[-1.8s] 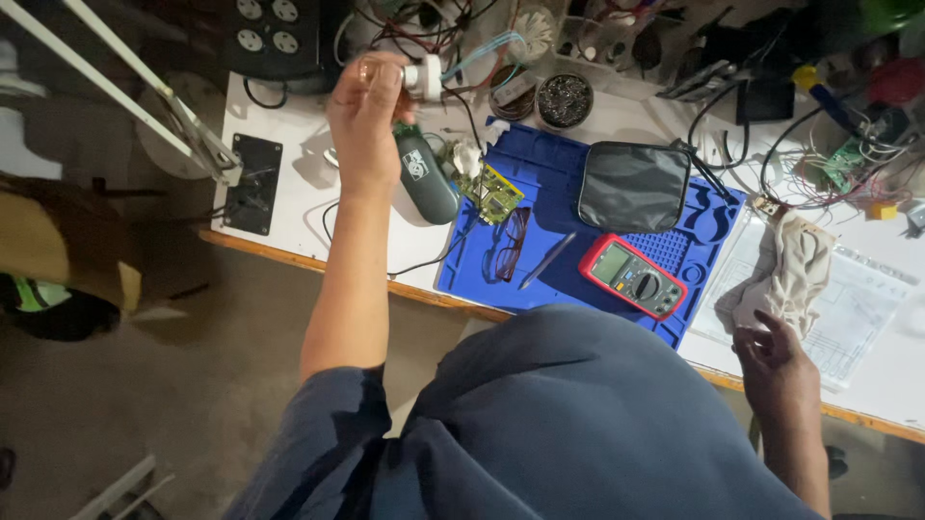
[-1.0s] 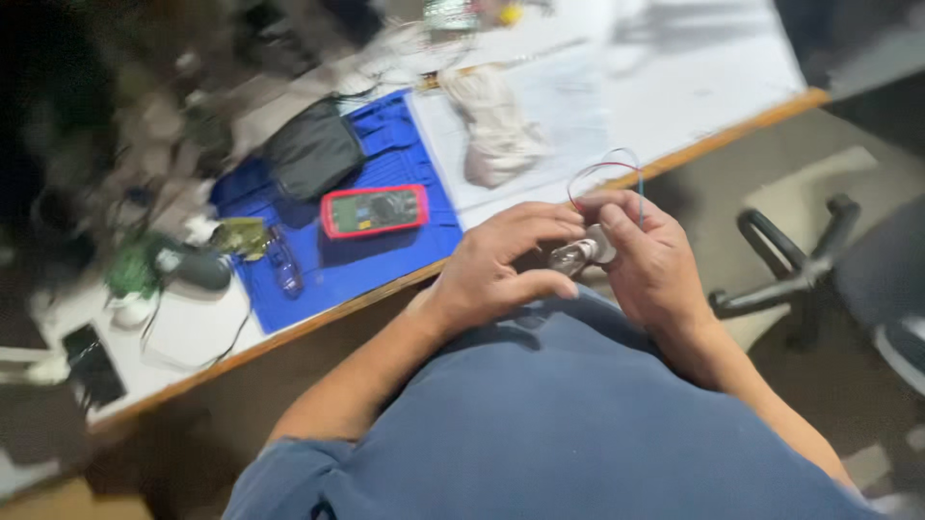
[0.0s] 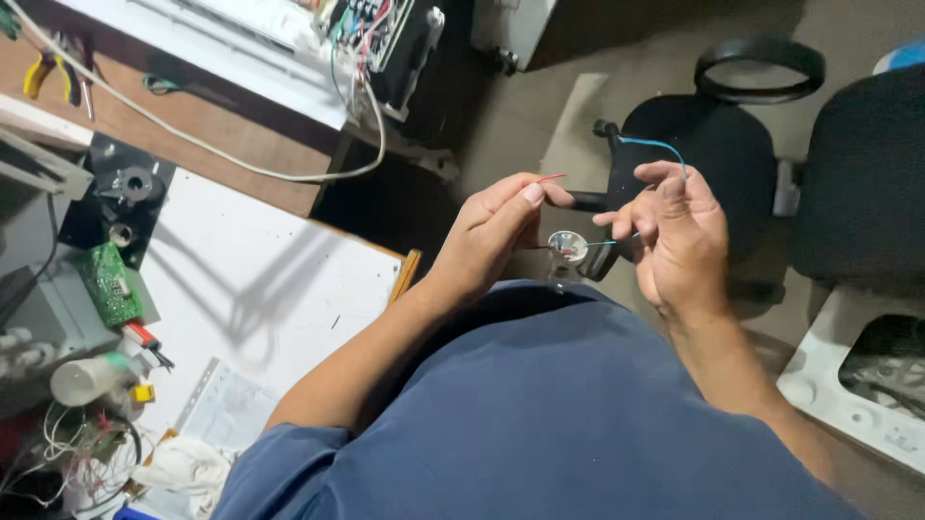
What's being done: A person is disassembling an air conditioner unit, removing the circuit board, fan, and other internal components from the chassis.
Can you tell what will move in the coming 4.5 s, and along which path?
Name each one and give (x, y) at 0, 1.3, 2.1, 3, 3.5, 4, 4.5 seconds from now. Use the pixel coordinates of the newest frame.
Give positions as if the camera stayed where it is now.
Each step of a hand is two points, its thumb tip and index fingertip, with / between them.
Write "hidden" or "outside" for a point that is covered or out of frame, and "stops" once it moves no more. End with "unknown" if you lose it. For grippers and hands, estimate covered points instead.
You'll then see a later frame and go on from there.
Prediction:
small test bulb in white socket with red and blue leads: (567, 254) outside hidden outside outside outside outside
left hand: (539, 195)/(568, 199) outside outside outside stops
right hand: (678, 186)/(645, 180) outside outside outside outside outside outside

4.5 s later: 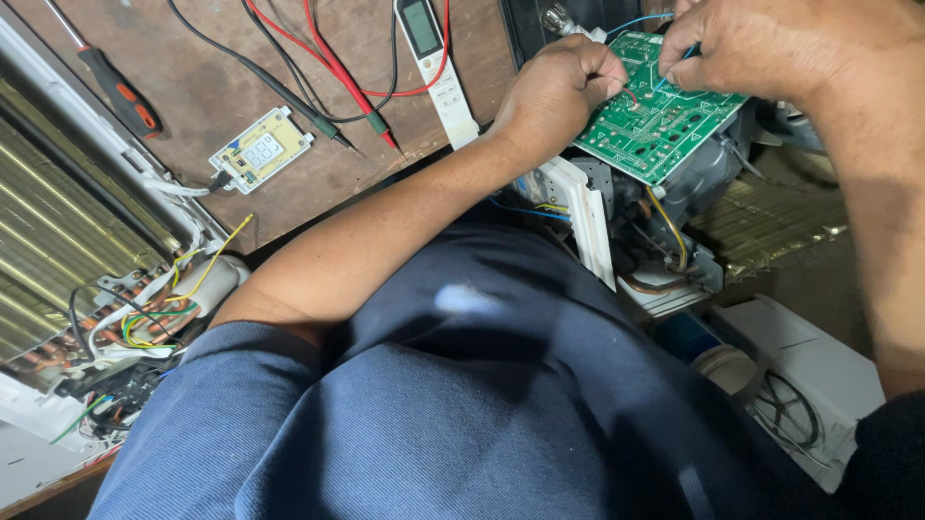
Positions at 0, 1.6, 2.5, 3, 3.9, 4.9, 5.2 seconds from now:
small test bulb in white socket with red and blue leads: (568, 25) outside outside (224, 168) outside hidden hidden
left hand: (627, 83)/(631, 91) (615, 18)/outside outside (255, 216)/(264, 182) outside unknown

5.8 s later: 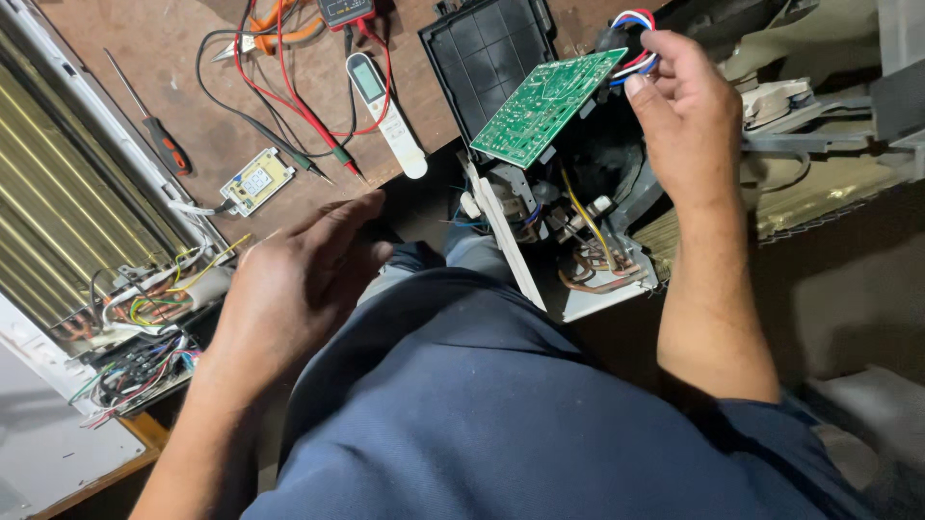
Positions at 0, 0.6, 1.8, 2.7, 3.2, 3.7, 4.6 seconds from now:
green circuit board: (546, 105) (554, 105) (499, 73) hidden hidden hidden (490, 86)
left hand: (387, 262)/(382, 212) (394, 271)/(390, 242) (461, 120)/(451, 65) unknown
right hand: (638, 92)/(652, 42) (558, 154)/(556, 173) (492, 48)/(499, 96) (592, 130)/(584, 121) (537, 149)/(540, 145) (577, 135)/(576, 121) (523, 151)/(541, 135)

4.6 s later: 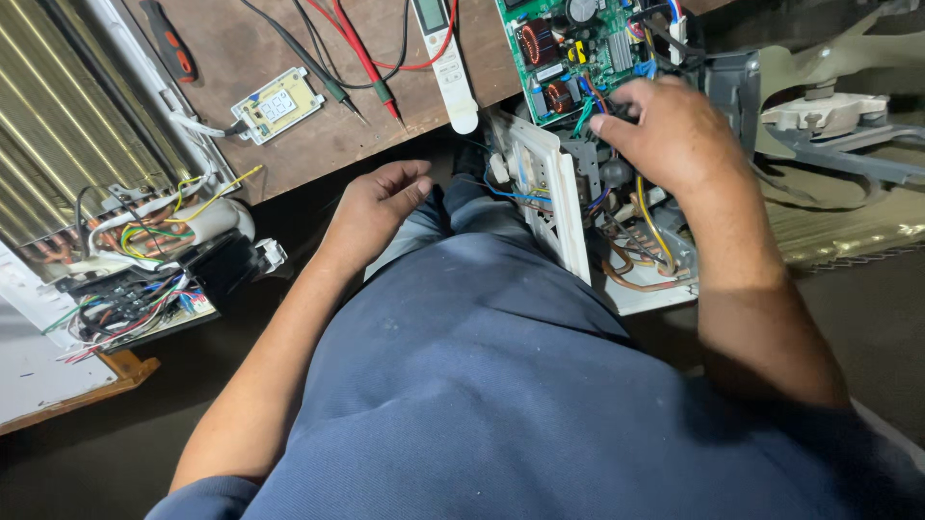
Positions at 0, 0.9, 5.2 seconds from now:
left hand: (429, 193)/(431, 173) (542, 71)/(550, 49) (617, 25)/outside
right hand: (600, 127)/(618, 112) (673, 81)/(656, 74) (661, 90)/(667, 71)

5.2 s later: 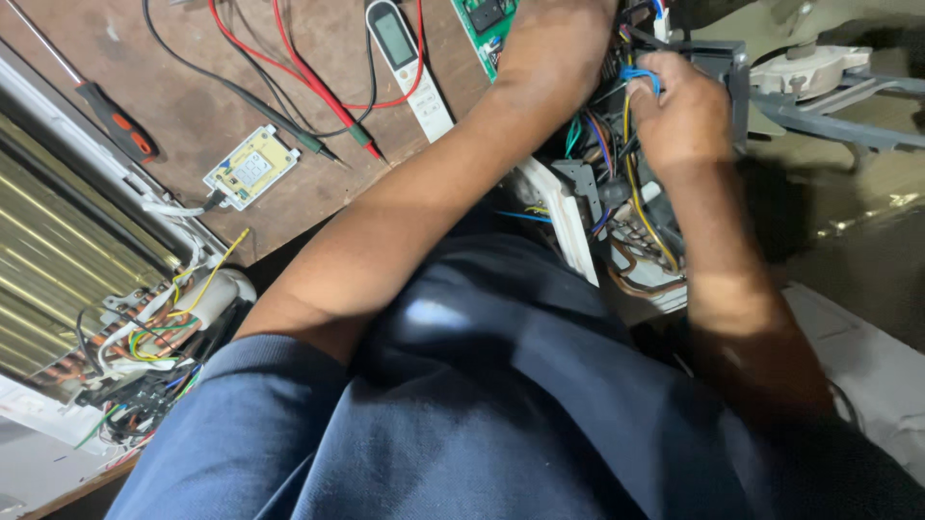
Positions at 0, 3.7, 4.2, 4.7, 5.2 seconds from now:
green circuit board: (549, 36) hidden (576, 53) (547, 66) (547, 66)

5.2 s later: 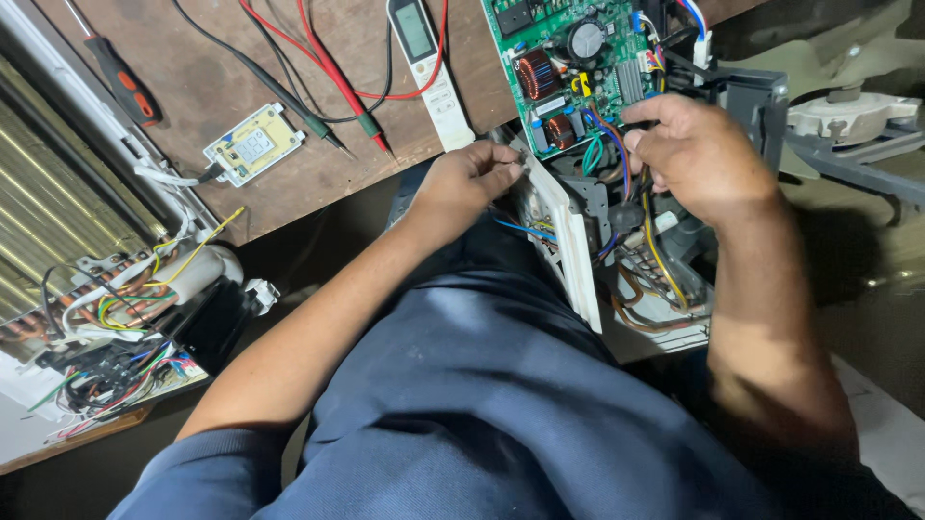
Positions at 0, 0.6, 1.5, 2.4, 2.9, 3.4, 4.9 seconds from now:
left hand: (517, 177)/(519, 175) (511, 218)/(512, 224) (539, 270)/(558, 252) (544, 271)/(552, 272) (510, 276)/(519, 261) (423, 306)/(432, 286) (501, 20)/(475, 12)
right hand: (632, 144)/(622, 126) (620, 233)/(625, 203) (617, 232)/(622, 200) (612, 301)/(607, 285) (692, 281)/(686, 267) (615, 312)/(619, 289) (692, 20)/outside

